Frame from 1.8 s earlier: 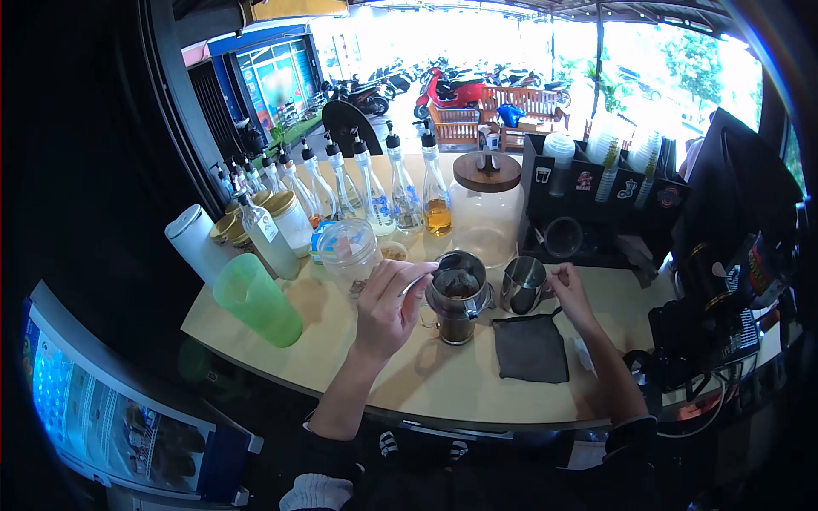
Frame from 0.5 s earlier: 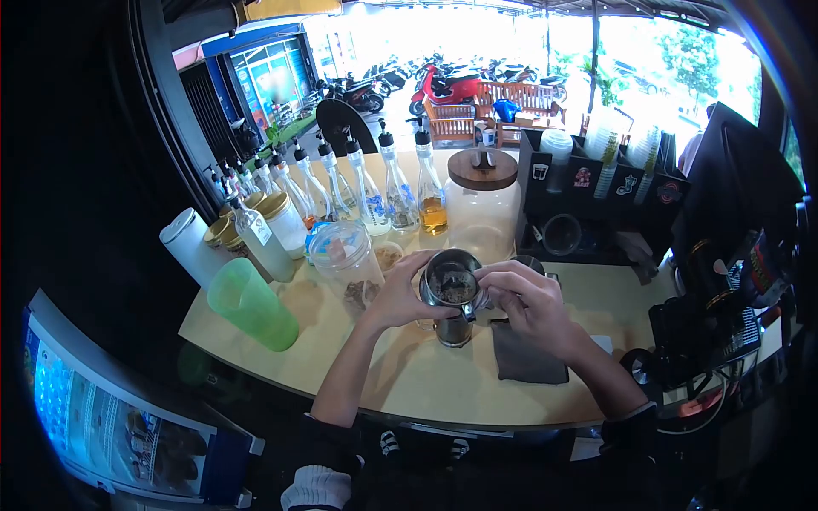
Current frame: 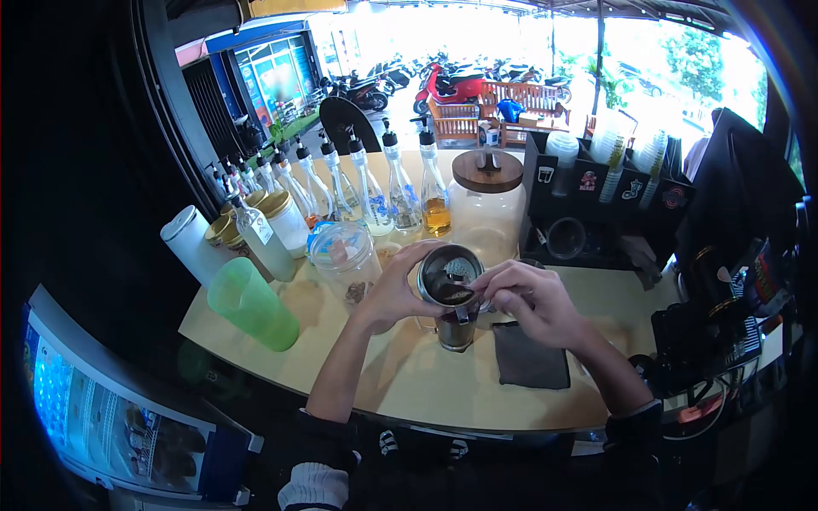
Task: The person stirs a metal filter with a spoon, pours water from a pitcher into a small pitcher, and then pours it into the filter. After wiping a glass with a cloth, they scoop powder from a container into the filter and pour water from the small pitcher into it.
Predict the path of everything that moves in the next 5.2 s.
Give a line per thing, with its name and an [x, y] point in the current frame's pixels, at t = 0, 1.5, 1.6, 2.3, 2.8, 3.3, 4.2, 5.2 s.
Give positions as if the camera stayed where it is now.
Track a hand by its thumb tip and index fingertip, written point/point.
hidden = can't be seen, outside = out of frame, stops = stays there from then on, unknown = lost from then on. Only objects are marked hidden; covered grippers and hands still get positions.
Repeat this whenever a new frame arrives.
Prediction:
metal spoon: [465, 286] [470, 258] [472, 253] [474, 244] [525, 241] [540, 306] [512, 352] [511, 353]
metal coffee filter: [451, 277] [459, 282] [458, 280] [451, 266] [447, 263] [450, 269] [448, 269] [465, 242]
left hand: [444, 307]/[446, 243] [450, 310]/[461, 240] [449, 309]/[458, 240] [453, 301]/[447, 231] [452, 293]/[433, 233] [457, 296]/[434, 239] [461, 293]/[439, 241] [450, 292]/[406, 230]
right hand: [498, 291]/[488, 284] [474, 238]/[473, 250] [474, 232]/[475, 246] [483, 214]/[474, 227] [596, 208]/[581, 212] [588, 292]/[572, 298] [532, 356]/[529, 339] [460, 255]/[470, 200]

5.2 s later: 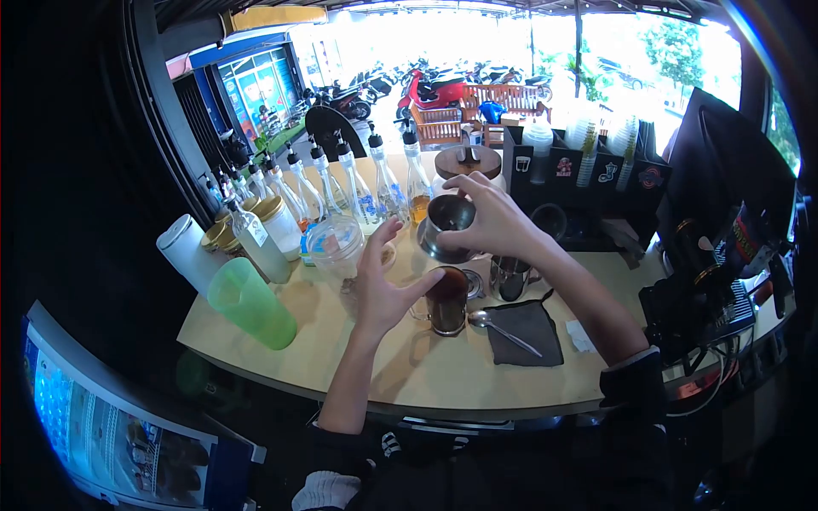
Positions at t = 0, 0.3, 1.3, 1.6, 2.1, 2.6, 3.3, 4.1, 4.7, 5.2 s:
metal spoon: [502, 333] [502, 333] [502, 333] [502, 333] [498, 328] [498, 329] [477, 319] [405, 360] stops
metal coffee filter: [449, 225] [459, 236] [458, 266] [460, 267] [462, 275] stops
glass mug of coffee: [446, 301] [446, 301] [445, 300] [445, 300] [444, 299] [440, 298] [401, 297] [385, 311] [367, 324] [366, 329]
dark grey cloth: [524, 333] [524, 333] [524, 333] [524, 333] [524, 333] [524, 333] [524, 333] [524, 333] [462, 337] [471, 348]
left hand: [438, 271]/[395, 217] [426, 274]/[393, 231] [412, 288]/[417, 291] [414, 282]/[418, 299] [414, 277]/[423, 291] [406, 279]/[415, 293] [366, 277]/[375, 288] [351, 286]/[360, 300] [334, 298]/[340, 315] [335, 304]/[343, 314]
right hand: [445, 235]/[451, 187] [455, 243]/[455, 197] [461, 283]/[450, 242] [467, 287]/[455, 247] [515, 337]/[514, 329] [512, 340]/[513, 334] [493, 338]/[493, 327] [461, 356]/[472, 325] [445, 328]/[455, 312] [449, 356]/[456, 334]

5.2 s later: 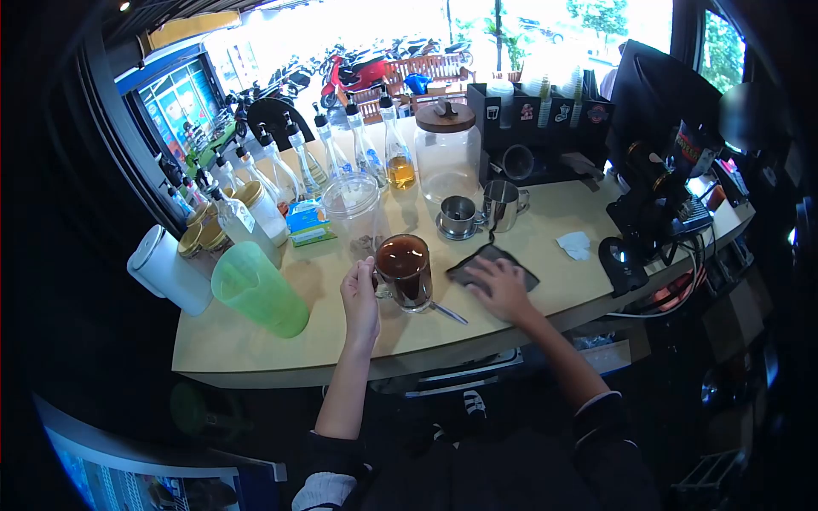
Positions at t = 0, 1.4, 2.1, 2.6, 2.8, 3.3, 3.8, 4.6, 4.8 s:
glass mug of coffee: [404, 271] [564, 209] [563, 204] [565, 195] [565, 193] [569, 192] [578, 183] stops
white tissue: [574, 245] [574, 245] [574, 245] [573, 246] [582, 247] [595, 255] [589, 255] stops
left hand: [366, 256]/[377, 263] [540, 190]/[548, 197] [542, 189]/[548, 198] [543, 176]/[550, 188] [543, 174]/[551, 183] [547, 174]/[555, 184] [560, 168]/[562, 182] stops
right hand: [472, 286]/[471, 267] [595, 226]/[590, 213] [588, 219]/[586, 202] [582, 245]/[579, 231] [590, 245]/[587, 235] [602, 250]/[606, 241] [595, 254]/[597, 246] stops

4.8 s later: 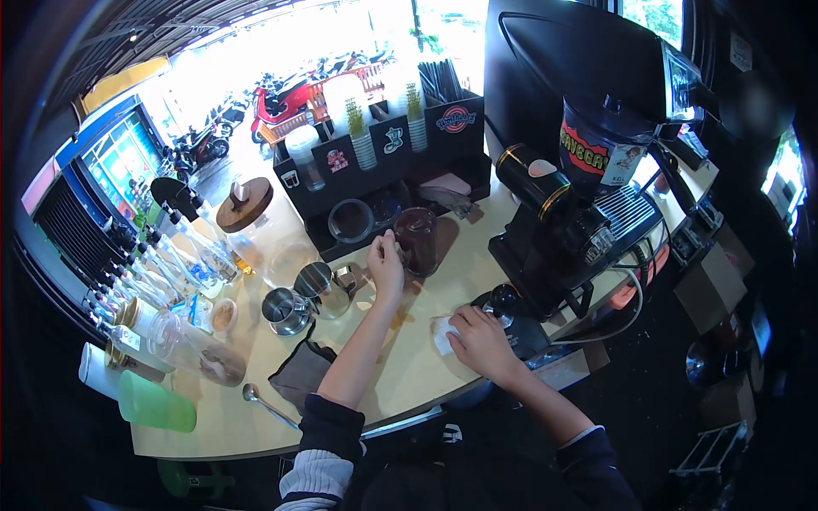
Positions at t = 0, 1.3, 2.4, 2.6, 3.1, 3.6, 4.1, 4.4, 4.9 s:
dark grey cloth: [303, 373] [312, 383] [366, 348] [309, 364] [358, 358] [402, 352] [309, 396] [411, 329] [415, 326]
white tissue: [444, 335] [476, 310] stops
left hand: [386, 226]/[393, 247] [253, 380]/[245, 361] [272, 416]/[261, 404] [271, 417]/[262, 407] [262, 406]/[255, 399] [255, 416]/[241, 405] [260, 431]/[247, 420] [301, 427]/[286, 409] [402, 395]/[389, 362]
right hand: [453, 334]/[455, 324] [301, 394]/[291, 369] [338, 355]/[352, 324] [288, 373]/[293, 342] [344, 370]/[338, 345] [369, 357]/[390, 328] [300, 410]/[288, 386] [385, 347]/[389, 317] [403, 384]/[400, 351]

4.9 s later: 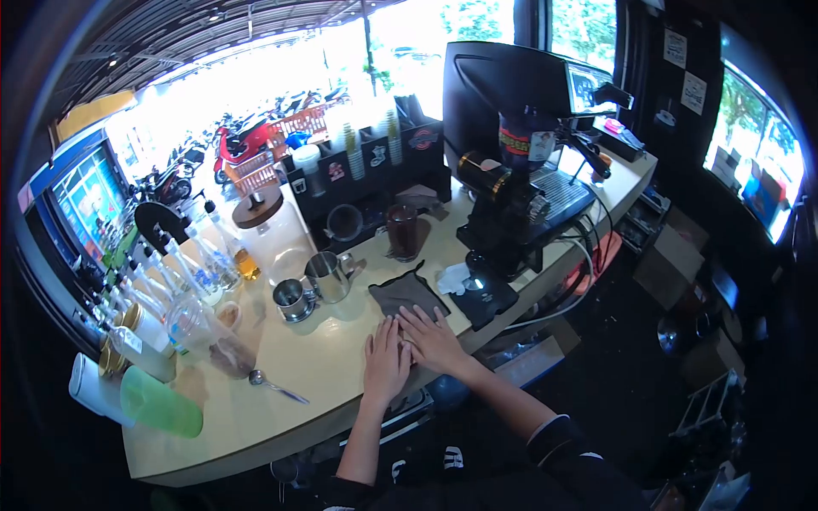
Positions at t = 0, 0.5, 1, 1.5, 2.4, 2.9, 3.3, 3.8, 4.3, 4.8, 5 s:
left hand: [409, 345]/[394, 319] [425, 373]/[425, 350] [462, 449]/[468, 430] [500, 463]/[494, 458] [681, 478]/[682, 477] unknown
right hand: [407, 341]/[401, 313] [433, 365]/[436, 351] [502, 510]/outside outside outside unknown

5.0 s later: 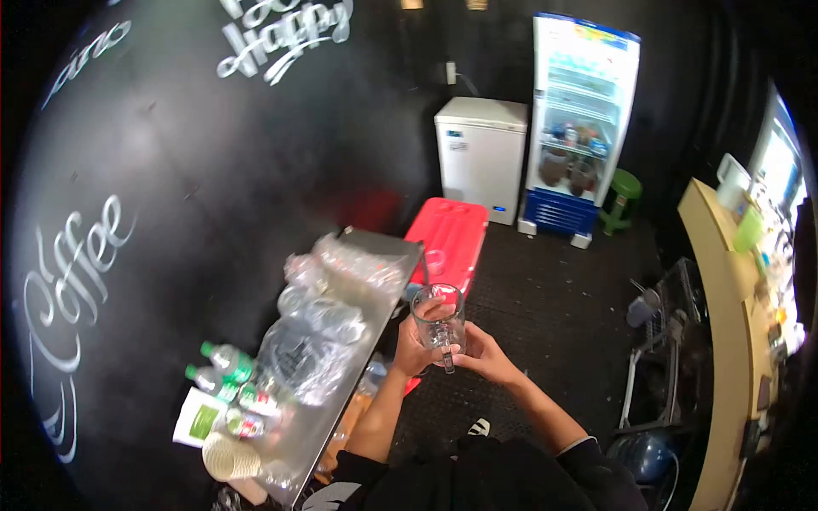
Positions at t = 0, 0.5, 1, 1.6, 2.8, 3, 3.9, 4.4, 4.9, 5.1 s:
white tissue: [761, 427] [761, 427] [761, 427] [761, 427] [761, 427] [761, 427] hidden [784, 353] stops
empty clear glass mug: [438, 319] [619, 280] [678, 247] [743, 282] [771, 333] stops
left hand: [455, 347]/[441, 298] [615, 288]/[617, 261] [672, 251]/[678, 232] [746, 269]/[748, 274] [777, 315]/[779, 319] [778, 318]/[784, 313] [780, 353]/[786, 351] [785, 350]/[783, 357] [787, 344]/[788, 343] [783, 348]/[785, 348]
right hand: [450, 357]/[446, 320] [602, 300]/[612, 280] [664, 253]/[679, 254] [732, 282]/[745, 290] [765, 325]/[774, 345] [767, 326]/[776, 339] unknown

